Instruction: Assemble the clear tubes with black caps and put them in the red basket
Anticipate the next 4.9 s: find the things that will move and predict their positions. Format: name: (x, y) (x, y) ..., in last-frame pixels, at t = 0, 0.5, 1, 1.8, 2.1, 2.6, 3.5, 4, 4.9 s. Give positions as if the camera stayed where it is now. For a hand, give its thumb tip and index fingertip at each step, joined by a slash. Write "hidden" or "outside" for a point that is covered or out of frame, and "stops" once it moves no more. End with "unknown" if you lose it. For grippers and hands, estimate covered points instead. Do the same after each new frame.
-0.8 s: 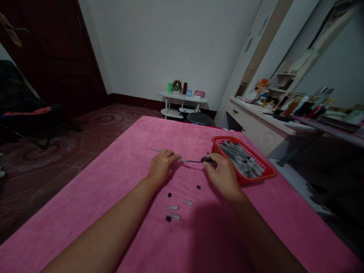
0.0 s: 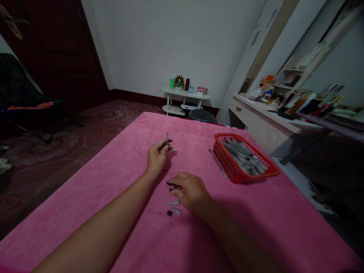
clear pen tube: (167, 142) (182, 156) (180, 155) (183, 159) stops
small black cap: (171, 190) (199, 160) (195, 172) hidden hidden hidden hidden (200, 161) hidden
left hand: (169, 146)/(172, 140) (178, 160)/(186, 155) (175, 159)/(183, 154) (180, 162)/(186, 158) (180, 163)/(185, 160) (181, 163)/(186, 159) (182, 163)/(185, 160) (180, 162)/(185, 159) (178, 162)/(185, 159)
right hand: (173, 190)/(167, 185) (201, 159)/(201, 157) (199, 173)/(196, 173) (198, 164)/(196, 162) (199, 164)/(197, 162) (199, 164)/(197, 163) (199, 164)/(196, 163) (201, 161)/(199, 156) (202, 159)/(200, 158)

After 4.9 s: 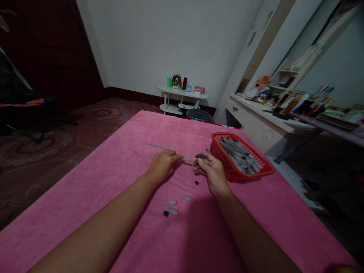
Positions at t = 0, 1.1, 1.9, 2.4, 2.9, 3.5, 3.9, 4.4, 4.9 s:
clear pen tube: (179, 158) (181, 160) (182, 160) (182, 160) (183, 161) (183, 162) (183, 162) (169, 147) (169, 149)
small black cap: hidden hidden hidden hidden hidden hidden hidden (162, 134) (156, 142)
clear pen tip cone: (186, 198) (186, 198) (186, 198) (186, 198) (186, 198) (186, 198) (186, 198) (186, 198) (189, 167)
left hand: (175, 162)/(182, 159) (178, 163)/(183, 161) (182, 163)/(184, 161) (180, 164)/(185, 161) (179, 165)/(185, 162) (180, 165)/(186, 162) (182, 165)/(186, 163) (173, 148)/(173, 146) (171, 146)/(171, 148)
right hand: (199, 159)/(196, 158) (196, 164)/(193, 162) (195, 162)/(194, 167) (194, 161)/(196, 168) (195, 162)/(196, 169) (193, 162)/(196, 171) (194, 161)/(197, 173) (185, 180)/(189, 181) (191, 169)/(190, 171)

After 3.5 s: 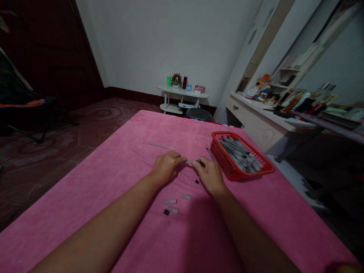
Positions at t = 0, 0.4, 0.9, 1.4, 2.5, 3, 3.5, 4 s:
clear pen tube: (184, 161) (184, 161) (169, 146) (169, 148) (173, 152) (177, 153) (179, 156) (179, 157)
small black cap: hidden hidden (162, 133) (156, 141) (158, 143) (162, 145) stops
clear pen tip cone: (187, 196) (187, 196) (187, 196) (190, 166) (189, 162) (192, 163) (193, 165) (193, 166)
left hand: (180, 164)/(186, 161) (182, 164)/(187, 162) (173, 147)/(173, 146) (171, 145)/(171, 148) (176, 147)/(172, 149) (179, 151)/(176, 151) (182, 152)/(178, 155) (185, 154)/(178, 158)
right hand: (193, 161)/(196, 170) (194, 160)/(197, 172) (186, 179)/(189, 180) (191, 168)/(191, 170) (193, 162)/(192, 163) (194, 163)/(192, 162) (195, 165)/(192, 168) (197, 166)/(194, 170)

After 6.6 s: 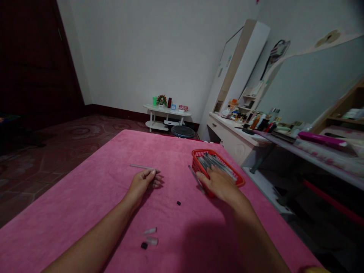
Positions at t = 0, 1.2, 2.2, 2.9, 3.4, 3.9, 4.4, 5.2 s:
left hand: (158, 171)/(160, 172) (157, 171)/(159, 172) (158, 171)/(160, 173) (157, 171)/(159, 173) (157, 171)/(159, 173) (157, 172)/(160, 173) (158, 172)/(160, 173) (144, 169)/(148, 165)
right hand: (198, 171)/(207, 170) (159, 217)/(157, 208) (154, 236)/(145, 230) (177, 178)/(178, 185) (177, 204)/(179, 203) (234, 158)/(232, 159) unknown

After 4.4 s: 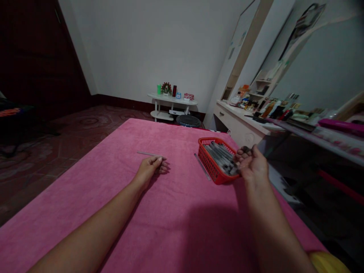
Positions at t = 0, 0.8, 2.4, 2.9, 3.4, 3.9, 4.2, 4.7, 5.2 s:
empty clear tube: (150, 155) (151, 153) (178, 162) (177, 168) (176, 169) (177, 169) (178, 168) (181, 157) hidden
clear pen with black cap: (202, 167) (197, 160) (185, 169) (184, 174) (182, 173) (183, 173) (183, 172) (189, 164) (229, 149)
left hand: (164, 159)/(166, 160) (150, 155)/(154, 152) (167, 165)/(167, 164) (158, 161)/(157, 154) (154, 169)/(155, 167) (161, 165)/(158, 155) (165, 168)/(164, 155) stops

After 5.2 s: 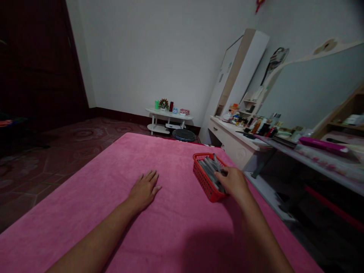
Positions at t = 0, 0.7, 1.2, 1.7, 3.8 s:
right hand: (216, 172)/(217, 172) (214, 168)/(212, 162) (214, 171)/(214, 163) (208, 174)/(209, 167) outside

